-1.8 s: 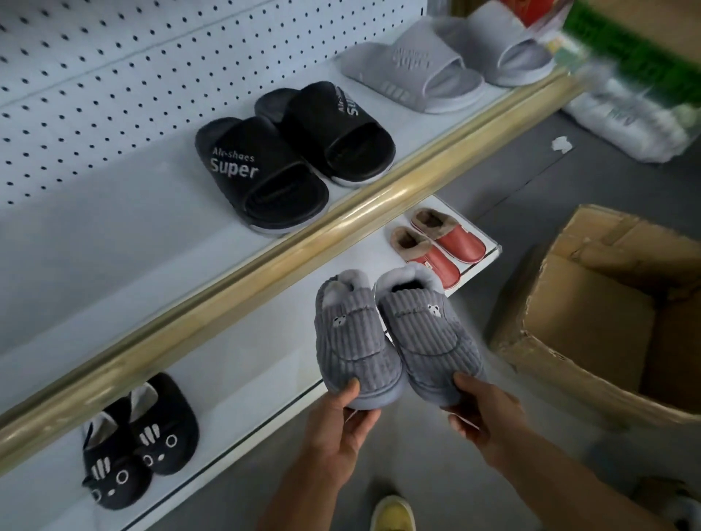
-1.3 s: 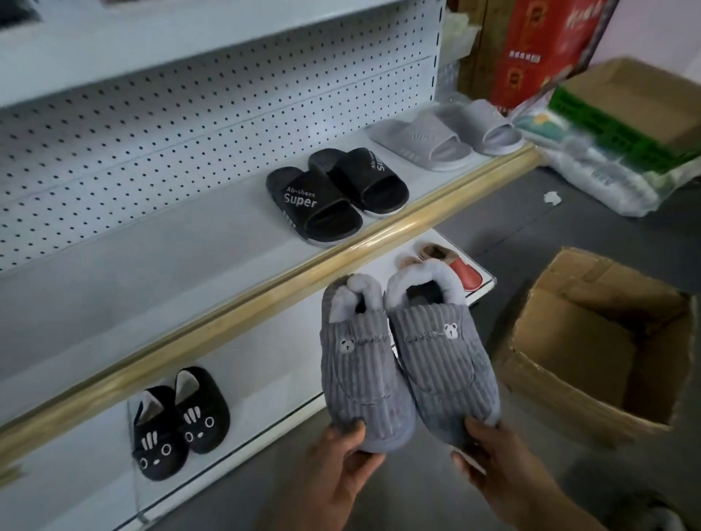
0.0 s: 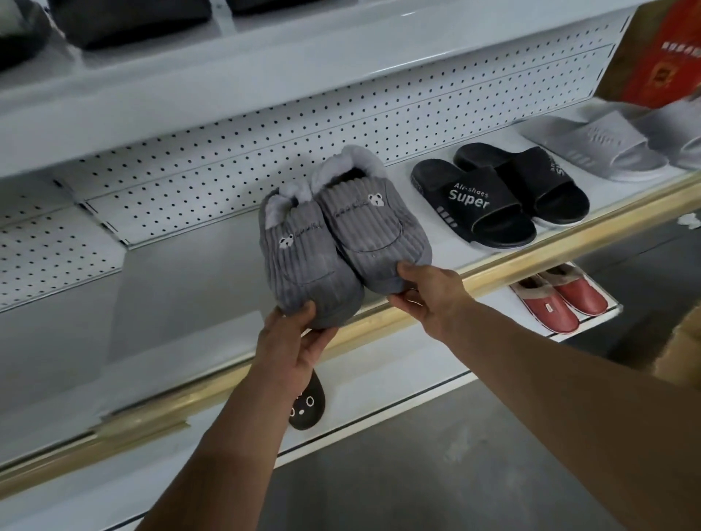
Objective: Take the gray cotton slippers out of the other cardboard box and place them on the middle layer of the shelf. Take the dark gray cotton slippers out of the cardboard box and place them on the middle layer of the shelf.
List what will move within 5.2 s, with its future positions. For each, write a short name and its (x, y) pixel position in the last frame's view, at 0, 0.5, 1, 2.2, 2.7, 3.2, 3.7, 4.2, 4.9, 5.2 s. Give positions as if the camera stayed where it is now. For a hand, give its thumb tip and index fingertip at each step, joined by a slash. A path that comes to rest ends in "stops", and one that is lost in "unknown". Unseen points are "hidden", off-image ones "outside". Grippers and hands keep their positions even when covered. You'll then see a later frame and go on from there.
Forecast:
gray ribbed slipper: (370, 221) (370, 232) (376, 234) stops
left hand: (318, 305)/(311, 297) (319, 306)/(304, 300) (312, 319)/(279, 306) outside outside outside outside outside outside outside
right hand: (393, 267)/(400, 272) (387, 271)/(399, 274) (415, 305)/(425, 289) outside outside outside outside outside outside outside

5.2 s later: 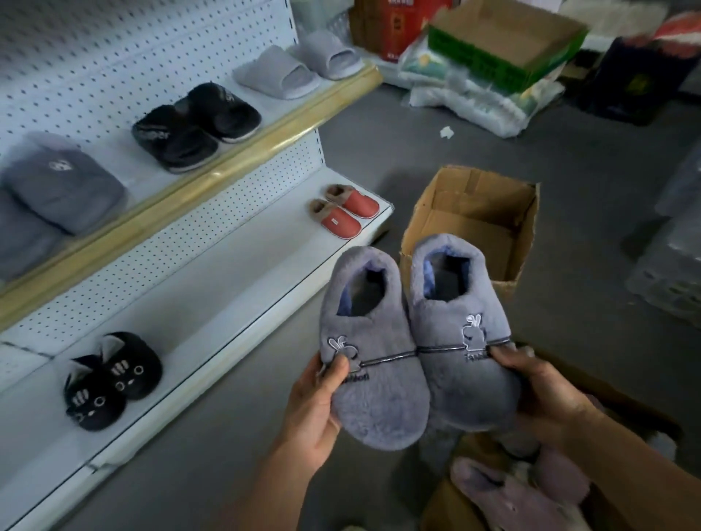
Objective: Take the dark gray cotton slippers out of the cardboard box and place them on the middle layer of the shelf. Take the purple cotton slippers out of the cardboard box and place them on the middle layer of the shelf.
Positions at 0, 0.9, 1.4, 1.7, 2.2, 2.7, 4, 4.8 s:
dark gray plush rabbit slipper: (372, 350) (77, 472) outside outside outside outside hidden hidden
dark gray plush rabbit slipper: (462, 334) (197, 399) outside outside outside outside hidden hidden
left hand: (348, 358)/(354, 342) (75, 480)/(95, 432) outside outside outside outside (338, 441)/(342, 437) (509, 455)/(513, 454)
right hand: (489, 349)/(469, 343) (231, 460)/(222, 426) outside outside outside outside (421, 456)/(410, 456) (628, 528)/(620, 527)

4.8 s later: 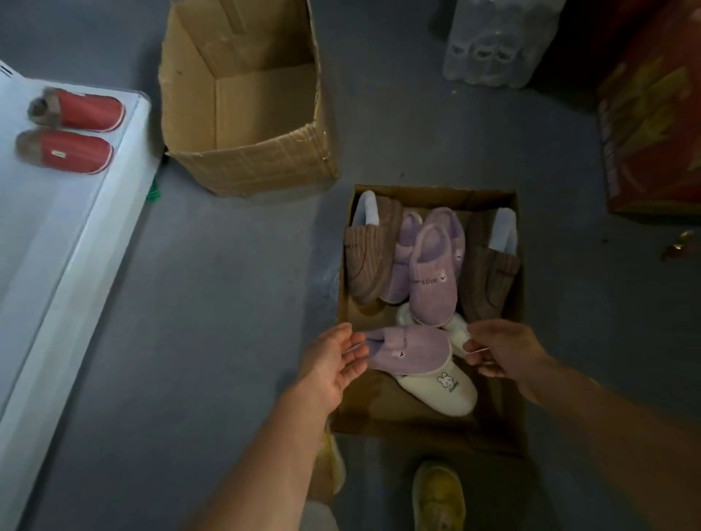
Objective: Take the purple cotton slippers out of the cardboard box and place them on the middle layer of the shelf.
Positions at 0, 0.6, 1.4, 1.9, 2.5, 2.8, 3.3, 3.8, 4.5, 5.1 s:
purple ribbed slipper: (403, 350) (400, 347) (378, 356) (312, 428) hidden hidden hidden hidden hidden hidden
purple ribbed slipper: (433, 276) (433, 275) (466, 294) (423, 395) hidden hidden hidden hidden hidden hidden
left hand: (347, 330)/(355, 325) (394, 334)/(389, 337) (375, 340)/(380, 347) (299, 393)/(304, 386) unknown
right hand: (472, 332)/(467, 334) (431, 285)/(431, 254) (465, 301)/(460, 286) (420, 368)/(408, 380) unknown

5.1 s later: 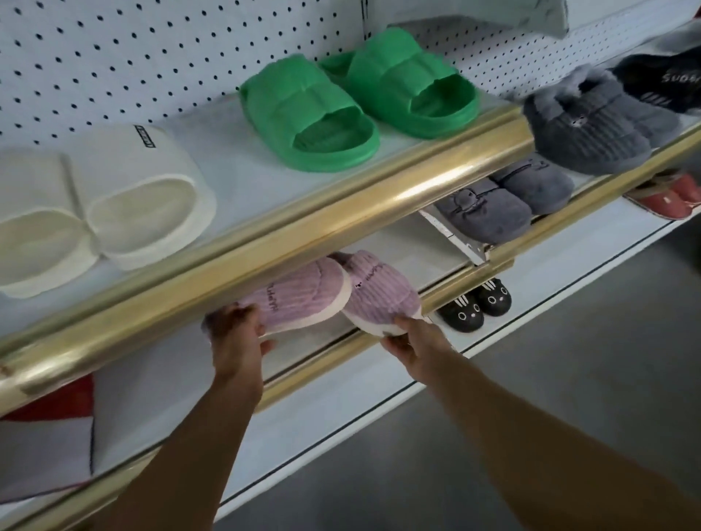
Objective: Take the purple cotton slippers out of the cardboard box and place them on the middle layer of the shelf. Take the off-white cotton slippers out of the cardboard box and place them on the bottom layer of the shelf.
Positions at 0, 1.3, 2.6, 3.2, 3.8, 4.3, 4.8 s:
purple ribbed slipper: (285, 298) (353, 285) hidden hidden hidden hidden hidden
purple ribbed slipper: (376, 290) (406, 244) (403, 253) stops
left hand: (253, 310)/(238, 307) (400, 324)/(354, 275) outside outside outside outside outside
right hand: (389, 318)/(391, 322) (428, 270)/(437, 265) outside outside outside outside outside

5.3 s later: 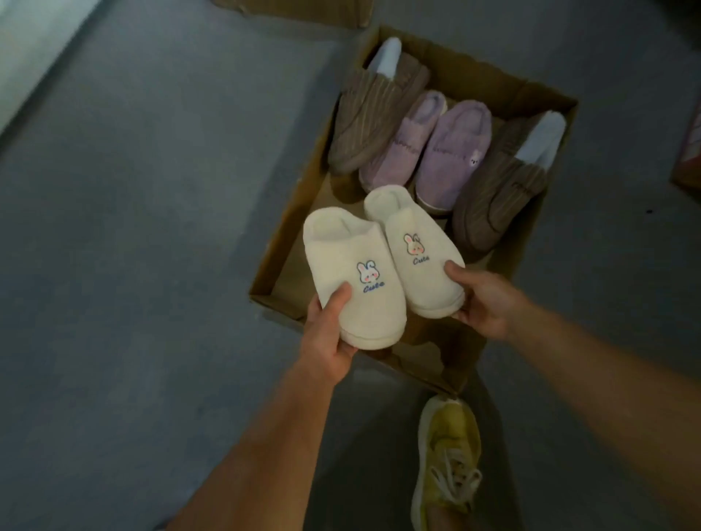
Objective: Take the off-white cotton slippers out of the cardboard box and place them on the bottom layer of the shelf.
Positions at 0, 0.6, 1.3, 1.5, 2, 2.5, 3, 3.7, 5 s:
off-white bunny slipper: (355, 278) (20, 322) hidden hidden hidden hidden hidden hidden hidden
off-white bunny slipper: (416, 252) (68, 246) hidden hidden hidden hidden hidden hidden hidden
left hand: (355, 286)/(344, 282) outside unknown
right hand: (441, 265)/(438, 268) (89, 292)/(174, 281) unknown

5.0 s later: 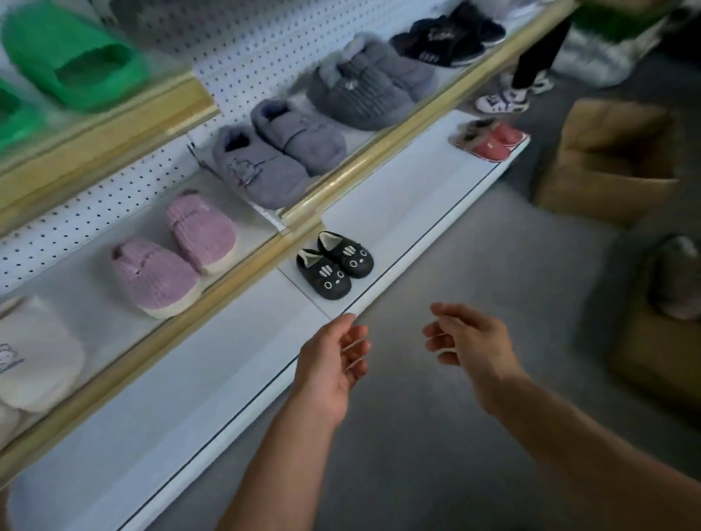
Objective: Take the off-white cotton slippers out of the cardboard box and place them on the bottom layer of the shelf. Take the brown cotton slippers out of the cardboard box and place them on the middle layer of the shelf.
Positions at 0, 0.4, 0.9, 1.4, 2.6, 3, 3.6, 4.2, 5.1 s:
brown corduroy slipper: (677, 279) (677, 279) (677, 279) (677, 279) (687, 271) outside outside (612, 148) (545, 147)
brown corduroy slipper: hidden outside outside outside outside outside outside (665, 148) (610, 122)
left hand: (355, 320)/(359, 321) (609, 278)/(611, 281) outside outside (696, 283)/(686, 291) outside outside (656, 176)/(641, 161) (609, 157)/(564, 166)
right hand: (443, 322)/(429, 311) outside outside outside outside outside outside (696, 173)/(694, 173) (650, 139)/(640, 139)

